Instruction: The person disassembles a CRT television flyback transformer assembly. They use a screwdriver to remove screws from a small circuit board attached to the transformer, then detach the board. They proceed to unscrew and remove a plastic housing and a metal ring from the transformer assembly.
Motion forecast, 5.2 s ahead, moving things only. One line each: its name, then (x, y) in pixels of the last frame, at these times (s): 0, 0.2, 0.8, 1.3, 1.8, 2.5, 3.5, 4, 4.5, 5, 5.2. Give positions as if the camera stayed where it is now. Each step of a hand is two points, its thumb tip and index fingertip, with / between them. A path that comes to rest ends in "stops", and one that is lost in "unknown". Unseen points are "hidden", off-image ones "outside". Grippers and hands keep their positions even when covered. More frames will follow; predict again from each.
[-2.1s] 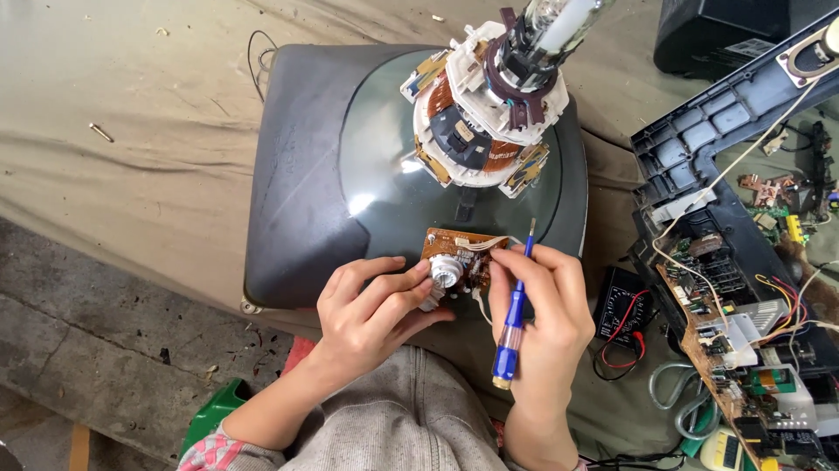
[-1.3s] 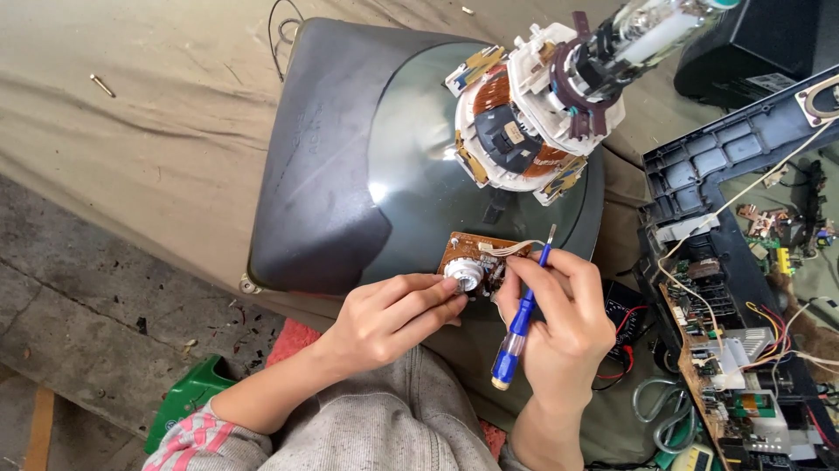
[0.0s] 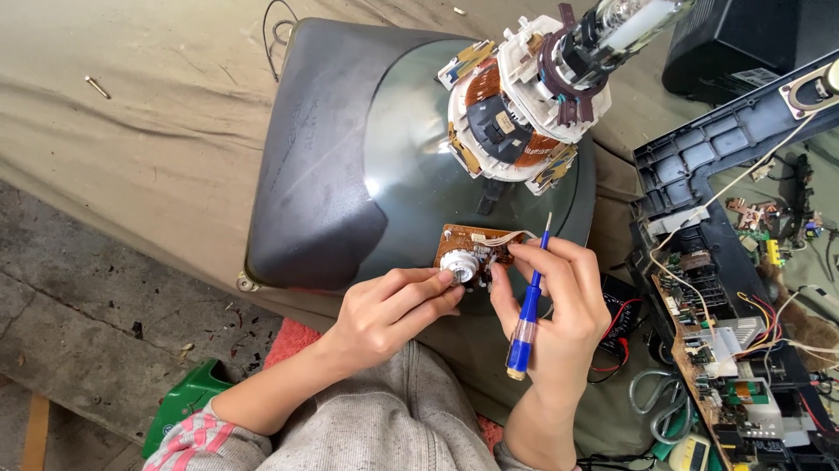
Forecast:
blue screwdriver: (528, 311) (539, 315) (621, 425) (593, 402) (603, 406) (569, 371) (681, 134) (690, 100) (682, 88) (665, 124) (657, 128)
small circuit board with white socket: (473, 259) (476, 259) (495, 357) (507, 305) (535, 359) (572, 340) hidden hidden hidden hidden hidden
black plastic clamp ring: (579, 60) (579, 60) (579, 60) (579, 60) (579, 60) (579, 60) (589, 50) (574, 50) (575, 52) (595, 45) (591, 48)
left hand: (451, 295)/(455, 289) (456, 296)/(456, 291) (424, 319)/(448, 315) (433, 304)/(486, 304) (480, 348)/(501, 333) (458, 311)/(479, 300) (615, 57)/outside (601, 68)/(611, 10) (623, 72)/(616, 3) (619, 44)/outside (605, 40)/outside
right hand: (497, 260)/(514, 248) (507, 260)/(519, 251) (610, 403)/(594, 336) (579, 362)/(578, 304) (568, 370)/(564, 339) (560, 348)/(583, 342) (618, 67)/(652, 17) (603, 56)/(633, 29) (608, 41)/(624, 18) (604, 64)/(651, 0) (600, 58)/(645, 41)

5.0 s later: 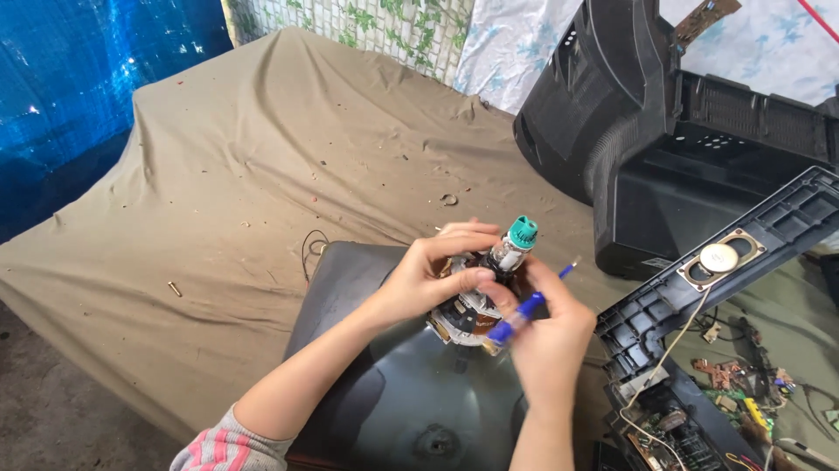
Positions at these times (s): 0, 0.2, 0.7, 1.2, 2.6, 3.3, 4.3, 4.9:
blue screwdriver: (527, 309) (526, 311) (538, 297) (505, 315) (540, 302) (531, 309) stops
left hand: (488, 276)/(504, 242) (485, 273)/(499, 246) (497, 282)/(490, 246) (473, 260)/(488, 246) (483, 280)/(484, 260) (465, 286)/(483, 259) (463, 276)/(481, 256) (466, 292)/(484, 267)
right hand: (488, 282)/(506, 255) (489, 278)/(510, 270) (493, 275)/(503, 262) (473, 278)/(512, 271) (478, 268)/(488, 248) (483, 277)/(503, 259) (475, 275)/(493, 249) (486, 274)/(501, 258)

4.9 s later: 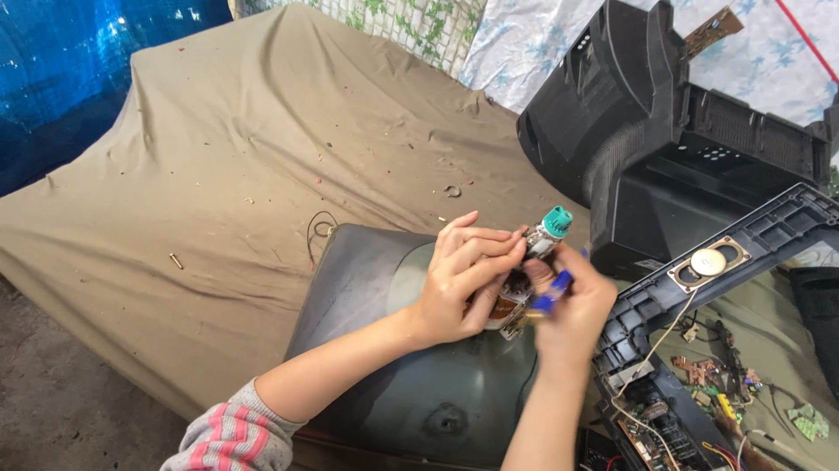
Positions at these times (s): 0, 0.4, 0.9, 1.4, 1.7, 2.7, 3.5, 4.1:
blue screwdriver: (553, 292) (541, 293) (575, 287) (572, 280) (553, 289) (616, 256) (591, 405) (588, 468)
black plastic clamp ring: (527, 254) (527, 249) (528, 249) (527, 248) (527, 244) (570, 212) (552, 355) (548, 413)
left hand: (503, 268)/(524, 245) (498, 254)/(521, 231) (489, 260)/(517, 237) (499, 270)/(521, 234) (495, 262)/(518, 225) (510, 293)/(531, 226) (514, 305)/(534, 302) (535, 413)/(535, 423)
right hand: (515, 255)/(529, 241) (510, 258)/(546, 246) (523, 249)/(537, 229) (523, 249)/(536, 229) (510, 249)/(535, 230) (588, 223)/(554, 185) (529, 361)/(572, 344) (534, 424)/(563, 398)

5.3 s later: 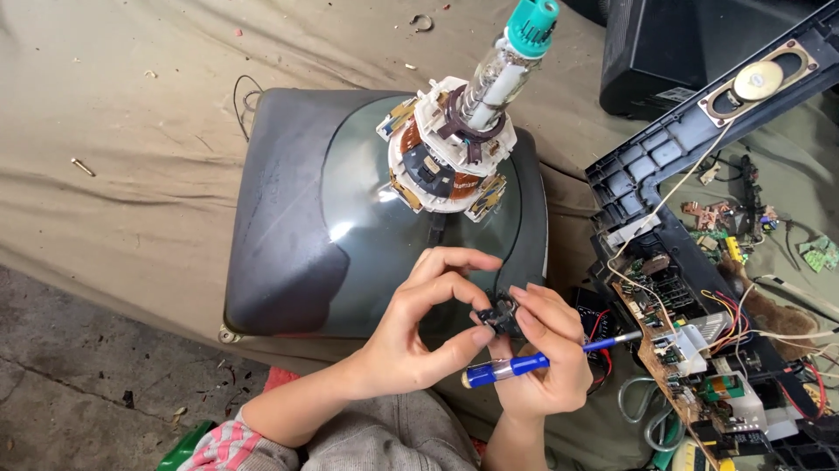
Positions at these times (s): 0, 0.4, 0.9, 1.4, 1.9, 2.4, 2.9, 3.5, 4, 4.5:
blue screwdriver: (535, 362) (561, 378) (597, 410) (584, 398) (581, 407) (581, 414) (549, 311) (559, 159) (633, 139) (663, 120)
black plastic clamp ring: (502, 315) (515, 326) (583, 359) (584, 371) (576, 368) (574, 363) hidden hidden hidden hidden
dark purple tabbed ring: (475, 119) (475, 119) (475, 119) (475, 119) (475, 119) (475, 119) (475, 119) (475, 111) (513, 40) outside
left hand: (487, 330)/(483, 319) (494, 339)/(491, 329) (474, 316)/(481, 321) (484, 314)/(488, 321) (471, 320)/(477, 324) (484, 333)/(489, 337) (418, 181)/(401, 139) (420, 120)/(413, 108) (448, 38)/(448, 35) outside
right hand: (485, 329)/(522, 318) (521, 359)/(537, 302) (575, 370)/(595, 361) (572, 372)/(590, 368) (575, 380)/(589, 367) (573, 378)/(579, 366) (535, 252)/(529, 231) (519, 95)/(522, 90) (590, 24)/(587, 25) outside

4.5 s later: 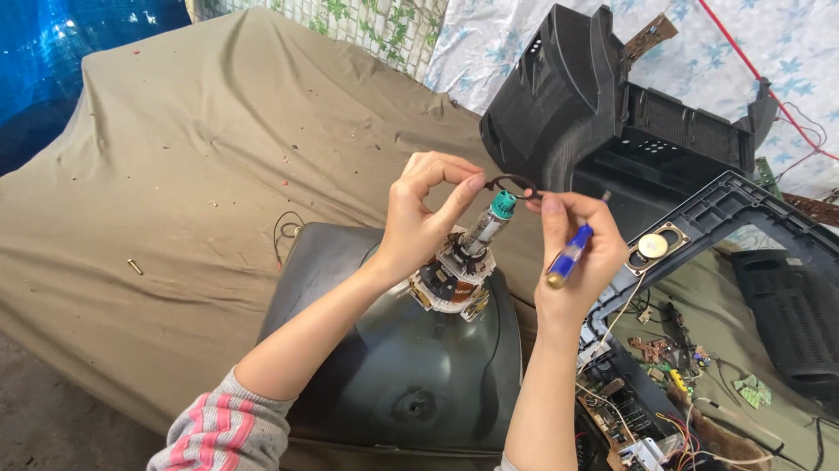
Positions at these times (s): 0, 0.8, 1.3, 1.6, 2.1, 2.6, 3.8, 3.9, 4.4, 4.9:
blue screwdriver: (572, 251) (604, 376) (554, 416) (558, 404) (501, 304) (483, 304) (487, 306) (495, 309) (506, 291) (524, 287)
dark purple tabbed ring: (514, 187) (583, 339) hidden hidden hidden hidden hidden hidden hidden hidden
left hand: (484, 178)/(483, 184) (496, 264)/(503, 192) (484, 272)/(490, 200) (484, 269)/(490, 202) (450, 252)/(457, 227) (450, 250)/(452, 228) (467, 278)/(455, 229) (466, 276)/(454, 229) (453, 243)/(458, 228) (474, 271)/(467, 222)
right hand: (548, 192)/(547, 199) (590, 330)/(588, 334) (548, 399)/(556, 409) (553, 381)/(554, 378) (476, 269)/(496, 251) (471, 262)/(474, 267) (477, 261)/(476, 258) (478, 265)/(482, 255) (468, 263)/(490, 228) (488, 255)/(506, 230)

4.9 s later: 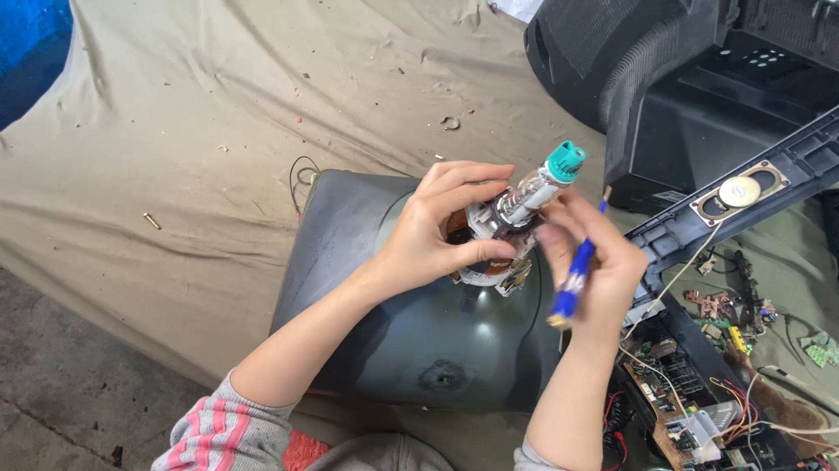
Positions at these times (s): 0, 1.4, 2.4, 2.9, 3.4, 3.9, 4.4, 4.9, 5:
blue screwdriver: (578, 268) (565, 269) (582, 262) (692, 269) (682, 447) (536, 428) (522, 417) (499, 407) (499, 408)
white deflection yoke with copper coils: (493, 241) (487, 239) (499, 228) (564, 175) (537, 314) (485, 339) (482, 341) (472, 341) (475, 343)
left hand: (514, 252)/(507, 186) (504, 258)/(505, 185) (539, 254)/(517, 173) (644, 227)/(632, 107) (565, 438)/(547, 312) (494, 404)/(476, 311) (486, 408)/(485, 311) (491, 409)/(453, 327) (490, 415)/(455, 327)
right hand: (532, 225)/(558, 193) (514, 234)/(542, 193) (549, 211)/(562, 183) (660, 178)/(670, 148) (594, 412)/(654, 312) (492, 398)/(537, 346) (465, 394)/(532, 315) (473, 360)/(517, 316) (480, 371)/(516, 326)

